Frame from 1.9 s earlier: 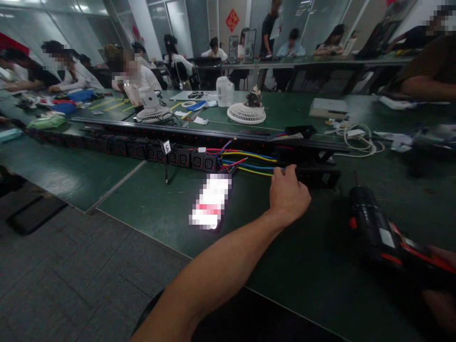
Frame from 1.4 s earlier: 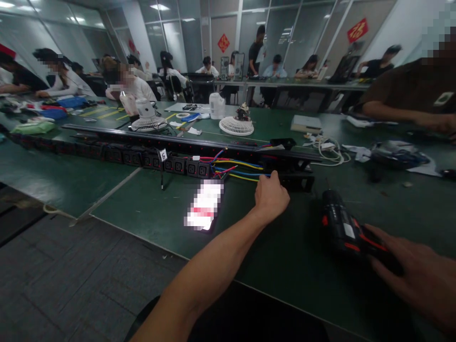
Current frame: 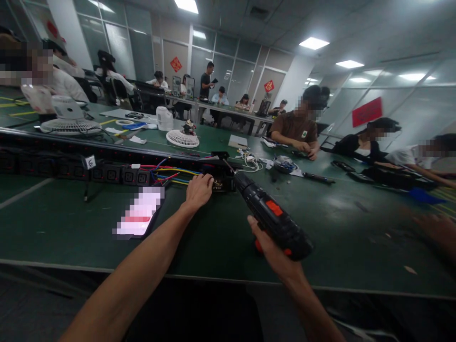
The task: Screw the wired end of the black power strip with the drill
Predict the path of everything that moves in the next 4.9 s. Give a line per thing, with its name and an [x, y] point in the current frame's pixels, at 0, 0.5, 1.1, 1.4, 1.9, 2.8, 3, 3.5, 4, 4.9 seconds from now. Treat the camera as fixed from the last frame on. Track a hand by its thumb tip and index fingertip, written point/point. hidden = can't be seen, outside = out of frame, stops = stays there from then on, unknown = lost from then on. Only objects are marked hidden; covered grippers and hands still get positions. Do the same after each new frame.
black and orange cordless drill: [274, 220] [275, 210] [271, 208] [272, 211] [271, 209] [249, 210] [246, 210] [244, 211] [245, 207] [248, 206]
left hand: [212, 180]/[212, 180] [218, 190]/[215, 179] [223, 194]/[215, 183] [222, 195]/[215, 183] stops
right hand: [249, 222]/[253, 228] [253, 207]/[257, 224] [253, 208]/[255, 228] [254, 209]/[255, 230] [252, 210]/[255, 228] [240, 218]/[246, 221] [241, 219]/[244, 218] [242, 223]/[244, 221] [233, 216]/[238, 217] [235, 216]/[240, 215]

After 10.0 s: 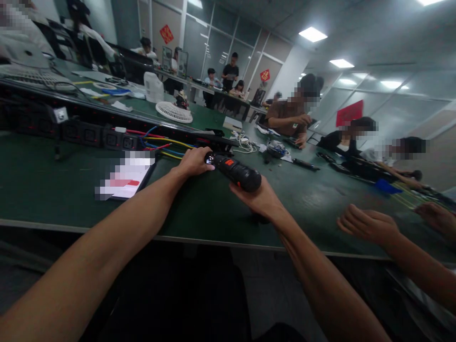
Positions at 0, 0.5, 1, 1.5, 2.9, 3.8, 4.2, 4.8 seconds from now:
black and orange cordless drill: [239, 174] [240, 174] [241, 174] [241, 174] [246, 171] stops

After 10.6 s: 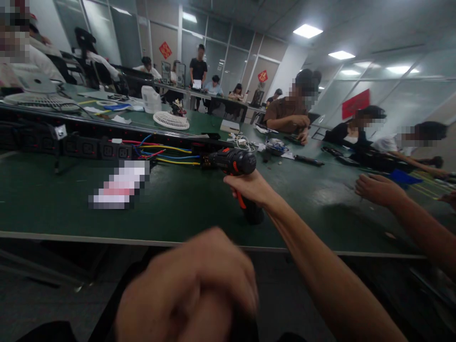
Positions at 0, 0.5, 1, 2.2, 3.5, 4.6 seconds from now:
left hand: [216, 246]/[232, 228] [207, 170]/[206, 153] stops

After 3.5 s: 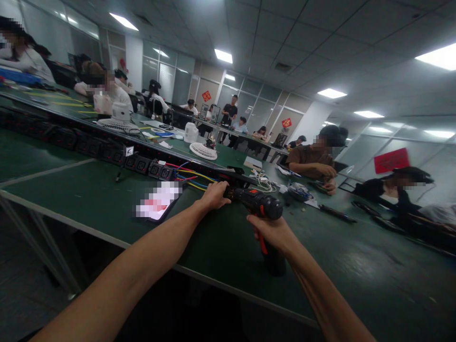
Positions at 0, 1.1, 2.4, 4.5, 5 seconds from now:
left hand: [229, 201]/[229, 189] [228, 201]/[229, 189] [220, 188]/[229, 187] unknown

